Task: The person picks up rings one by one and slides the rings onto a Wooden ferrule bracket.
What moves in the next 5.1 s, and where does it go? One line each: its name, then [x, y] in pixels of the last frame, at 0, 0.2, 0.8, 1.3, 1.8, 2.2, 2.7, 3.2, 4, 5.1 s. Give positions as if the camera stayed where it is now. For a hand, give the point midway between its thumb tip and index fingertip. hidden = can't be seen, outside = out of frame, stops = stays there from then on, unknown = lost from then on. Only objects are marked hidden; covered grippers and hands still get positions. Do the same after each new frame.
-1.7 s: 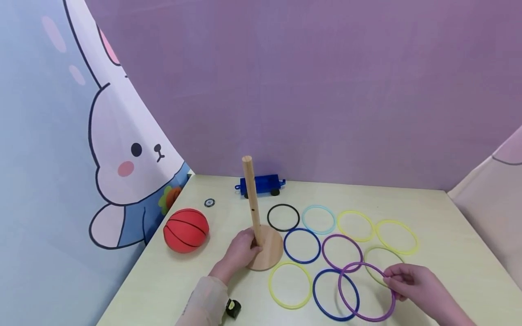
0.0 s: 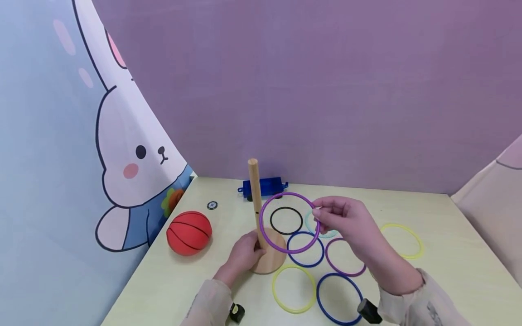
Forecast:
purple plastic ring: [290, 223] [283, 214] [269, 192] [259, 180] [259, 180] [264, 194] [266, 209] [268, 221] [270, 234] [270, 244]
left hand: [264, 246] [264, 245] [264, 246] [264, 246] [263, 247] [264, 246] [263, 246] [263, 247] [264, 245] [254, 255]
right hand: [311, 211] [306, 202] [293, 181] [284, 170] [283, 171] [285, 186] [285, 202] [286, 214] [288, 228] [286, 237]

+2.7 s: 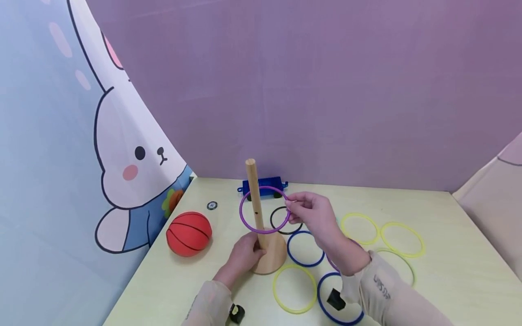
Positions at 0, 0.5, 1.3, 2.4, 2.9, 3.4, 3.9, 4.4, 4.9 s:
purple plastic ring: [265, 209] [268, 222] [270, 235] [271, 244] [267, 248] stops
left hand: [264, 246] [264, 247] [264, 245] [254, 255] stops
right hand: [285, 202] [286, 214] [288, 228] [286, 237] [280, 240] [278, 243] [281, 244] [298, 244] [325, 249]

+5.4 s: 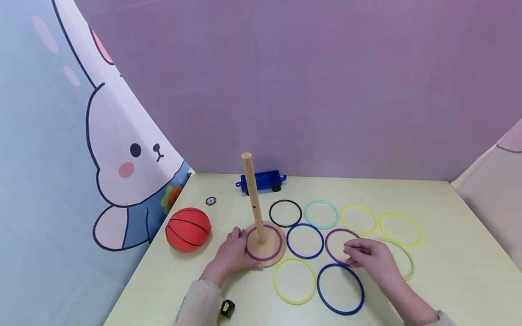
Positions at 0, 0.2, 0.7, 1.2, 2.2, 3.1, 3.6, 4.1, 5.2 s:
dark blue plastic ring: [340, 289] [340, 289] [340, 289] [341, 290] [345, 293] [343, 286] [331, 273] [320, 262] [286, 241]
right hand: [345, 248] [352, 250] [361, 266] [358, 280] [362, 284] [359, 276] [347, 265] [335, 252] [306, 228]

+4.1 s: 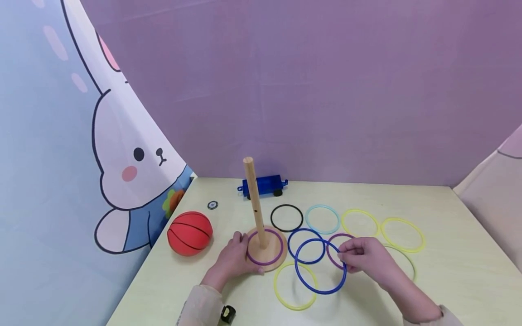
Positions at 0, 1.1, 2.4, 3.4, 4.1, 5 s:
dark blue plastic ring: [321, 266] [287, 244] [262, 182] [262, 190] [266, 220] [268, 240]
right hand: [336, 256] [306, 232] [286, 172] [283, 180] [284, 210] [283, 231]

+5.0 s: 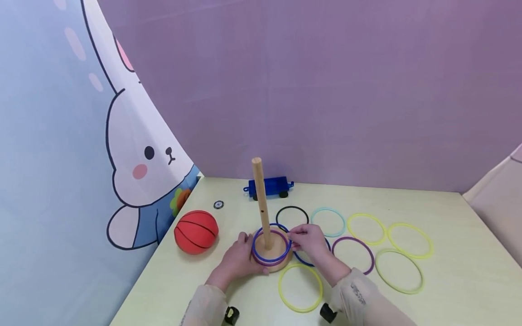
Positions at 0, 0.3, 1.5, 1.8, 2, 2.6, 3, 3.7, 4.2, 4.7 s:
yellow plastic ring: [300, 288] [300, 288] [300, 288] [300, 288] [300, 288] [301, 288] [310, 299] [311, 280] [313, 267] [305, 250]
right hand: [287, 235] [286, 237] [299, 255] [307, 268] [313, 277] [320, 285] [325, 285] [326, 270] [329, 258] [322, 242]

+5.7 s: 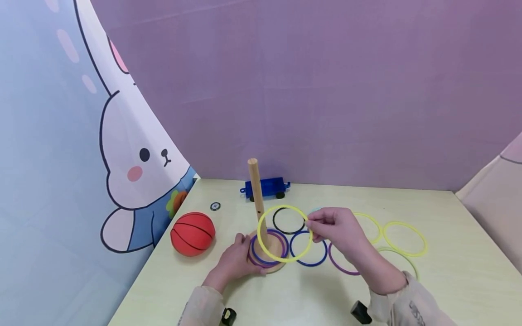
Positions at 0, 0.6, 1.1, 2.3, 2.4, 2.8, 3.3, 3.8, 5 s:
yellow plastic ring: [285, 234] [275, 220] [271, 198] [263, 181] [262, 184] [264, 199] [267, 216] [269, 230] [267, 247]
right hand: [305, 224] [296, 210] [295, 189] [286, 175] [285, 178] [285, 193] [287, 211] [287, 225] [282, 242]

